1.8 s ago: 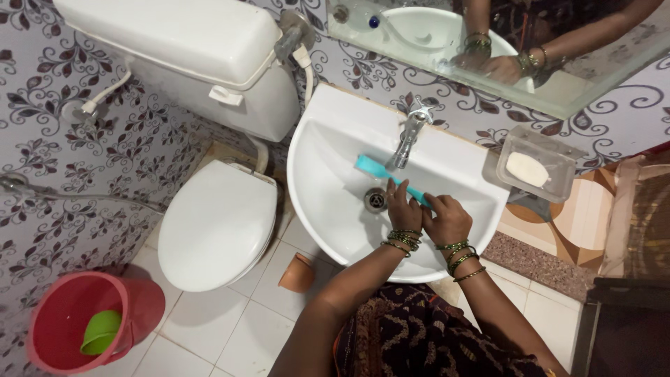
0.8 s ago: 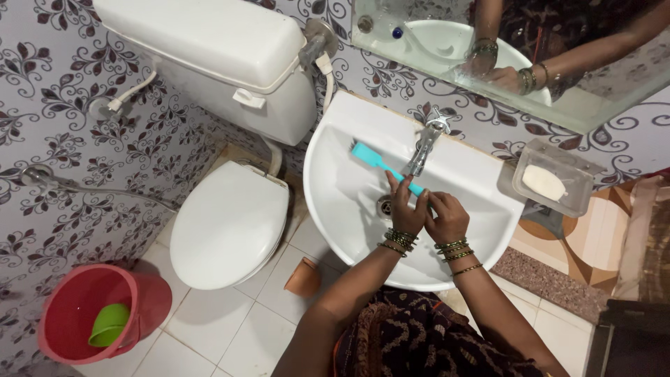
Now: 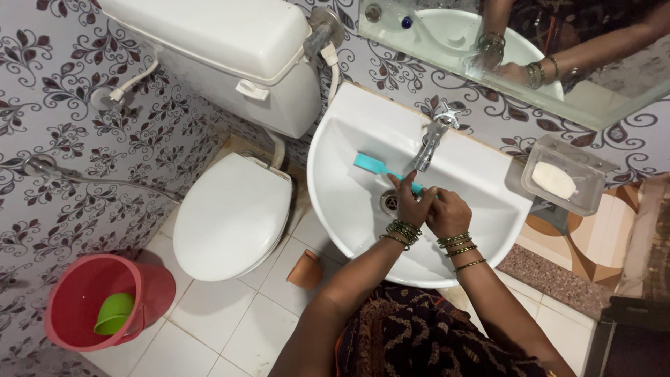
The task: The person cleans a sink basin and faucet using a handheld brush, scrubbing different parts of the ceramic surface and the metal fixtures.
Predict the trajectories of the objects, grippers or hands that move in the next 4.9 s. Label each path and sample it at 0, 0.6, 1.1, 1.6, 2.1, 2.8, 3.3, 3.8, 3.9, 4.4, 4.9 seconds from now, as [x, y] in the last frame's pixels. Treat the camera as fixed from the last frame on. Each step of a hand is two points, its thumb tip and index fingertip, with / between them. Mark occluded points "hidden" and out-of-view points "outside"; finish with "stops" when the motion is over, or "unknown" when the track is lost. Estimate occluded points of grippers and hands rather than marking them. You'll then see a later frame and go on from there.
turquoise scrub brush: [395, 176] [401, 181] [394, 164] [413, 178] [413, 180] [422, 187] [439, 208] [451, 202] [451, 202] [454, 201] [462, 210]
left hand: [436, 190]/[413, 171] [438, 193]/[421, 178] [436, 188]/[417, 167] [448, 203]/[430, 176] [451, 206]/[435, 178] [455, 216]/[439, 187] [464, 222]/[456, 206] [480, 240]/[471, 204] [480, 239]/[473, 207] [482, 244]/[473, 208] [487, 253]/[486, 220]
right hand: [429, 200]/[424, 192] [437, 207]/[429, 198] [434, 199]/[423, 185] [442, 207]/[438, 198] [443, 209]/[442, 208] [451, 216]/[450, 214] [469, 234]/[461, 229] [479, 243]/[474, 239] [481, 250]/[473, 238] [482, 243]/[474, 238] [487, 254]/[480, 244]

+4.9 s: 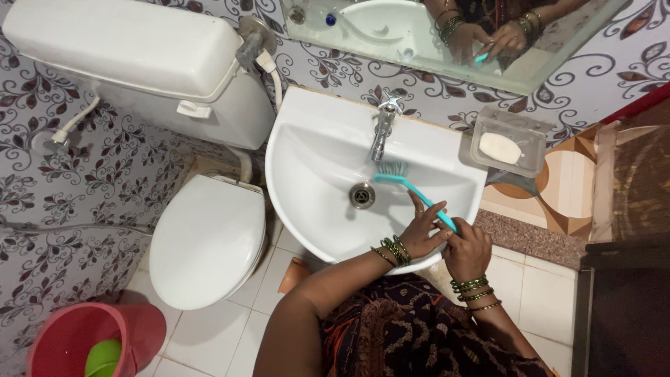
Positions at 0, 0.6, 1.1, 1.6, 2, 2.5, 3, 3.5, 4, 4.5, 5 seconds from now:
turquoise scrub brush: [420, 195] [441, 198] [452, 202] [467, 199] [464, 209] [471, 209] [435, 241] [412, 200] [448, 229] [425, 226] [411, 234]
left hand: [451, 232]/[445, 200] [451, 247]/[452, 207] [457, 255]/[457, 208] [461, 262]/[470, 216] [461, 262]/[467, 218] [464, 262]/[472, 220] [454, 248]/[441, 242] [425, 210]/[418, 201] [451, 246]/[453, 230] [438, 230]/[429, 226] [427, 235]/[417, 237]
right hand: [449, 233]/[441, 225] [471, 233]/[465, 212] [482, 235]/[478, 220] [506, 238]/[499, 222] [491, 245]/[487, 233] [502, 247]/[497, 233] [475, 256]/[469, 250] [443, 222]/[436, 212] [478, 260]/[468, 249] [456, 243]/[450, 238] [440, 244]/[438, 244]

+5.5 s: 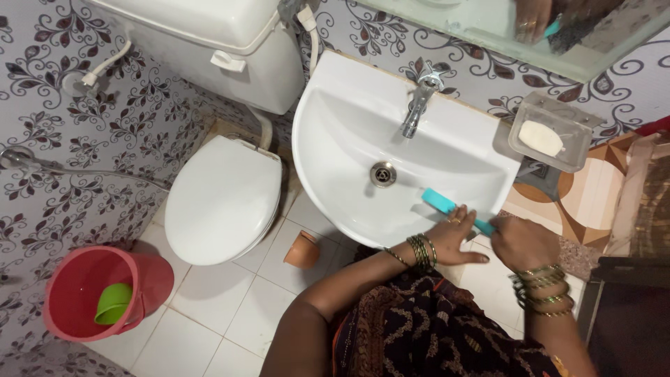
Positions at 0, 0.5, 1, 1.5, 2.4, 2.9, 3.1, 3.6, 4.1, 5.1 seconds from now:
turquoise scrub brush: [464, 215] [416, 221] [459, 221] [405, 218] [398, 210] [436, 239] [429, 223] [396, 224] [414, 218] [403, 208]
left hand: [484, 263]/[470, 211] [450, 255]/[421, 227] [483, 269]/[469, 220] [433, 246]/[411, 220] [423, 233]/[403, 214] [455, 274]/[435, 251] [451, 250]/[437, 230] [422, 251]/[403, 230] [439, 248]/[426, 218] [425, 233]/[411, 210]
right hand: [497, 232]/[491, 232] [444, 235]/[439, 232] [495, 238]/[493, 234] [432, 228]/[428, 226] [420, 218]/[415, 214] [464, 264]/[460, 247] [455, 244]/[454, 231] [427, 243]/[423, 231] [442, 235]/[442, 226] [426, 226]/[426, 215]

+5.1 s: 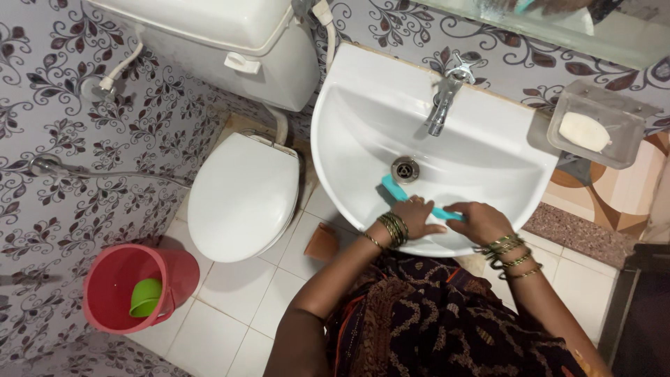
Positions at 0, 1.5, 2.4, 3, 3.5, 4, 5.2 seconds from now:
turquoise scrub brush: [422, 206] [400, 218] [393, 207] [411, 180] [392, 206] [397, 176] [402, 158]
left hand: [445, 232]/[430, 207] [429, 237]/[400, 227] [414, 224]/[392, 214] [427, 206]/[416, 180] [413, 225]/[395, 210] [414, 204]/[405, 179] [414, 188]/[408, 150]
right hand: [447, 225]/[447, 213] [429, 237]/[423, 223] [419, 223]/[416, 210] [432, 203]/[433, 190] [426, 225]/[424, 212] [417, 197]/[417, 184] [427, 179]/[425, 164]

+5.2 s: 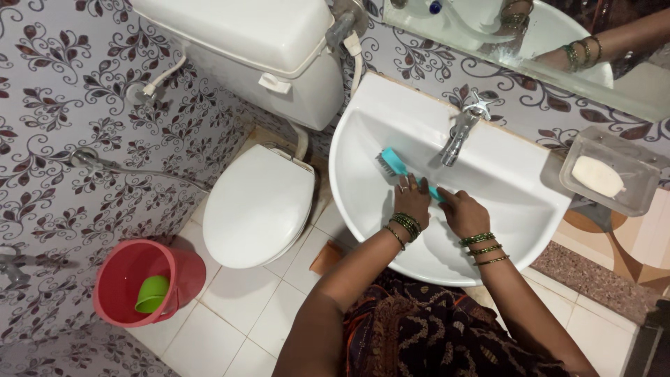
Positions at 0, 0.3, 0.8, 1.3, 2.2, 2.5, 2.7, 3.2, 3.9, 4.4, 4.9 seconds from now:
turquoise scrub brush: [417, 182] [428, 189] [398, 174] [395, 198] [388, 183] [380, 177] [378, 167] [375, 189] [390, 202] [379, 194] [400, 224]
left hand: [427, 213]/[423, 176] [433, 223]/[434, 186] [415, 197]/[407, 174] [428, 208]/[418, 200] [398, 197]/[394, 189] [385, 184]/[382, 177] [377, 167]/[378, 161] [381, 197]/[378, 191] [398, 208]/[388, 199] [396, 206]/[379, 195] [411, 229]/[399, 226]
right hand: [441, 205]/[439, 190] [452, 207]/[455, 200] [420, 204]/[419, 192] [436, 206]/[426, 201] [419, 211]/[408, 188] [407, 206]/[401, 181] [402, 208]/[395, 179] [421, 215]/[400, 195] [433, 216]/[411, 202] [418, 220]/[402, 200] [450, 226]/[426, 217]

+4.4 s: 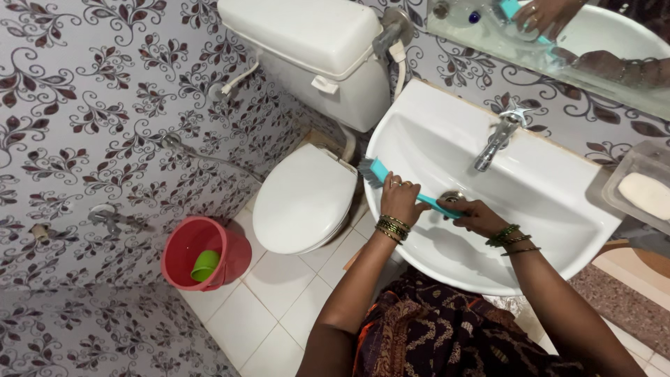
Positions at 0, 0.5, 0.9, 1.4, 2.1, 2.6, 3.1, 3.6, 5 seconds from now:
turquoise scrub brush: [417, 194] [435, 226] [423, 201] [477, 255] [443, 231] [547, 285] [524, 301] [583, 300] [537, 239]
left hand: [431, 206]/[416, 194] [445, 231]/[434, 227] [430, 207]/[425, 203] [485, 262]/[476, 264] [448, 237]/[444, 231] [566, 303]/[560, 296] [533, 314]/[516, 303] [590, 342]/[595, 289] [549, 278]/[541, 234]
right hand: [455, 224]/[440, 202] [488, 235]/[464, 223] [463, 225]/[447, 206] [538, 259]/[511, 250] [481, 254]/[466, 237] [612, 320]/[591, 308] [584, 351]/[557, 315] [643, 366]/[613, 332] [543, 272]/[550, 256]

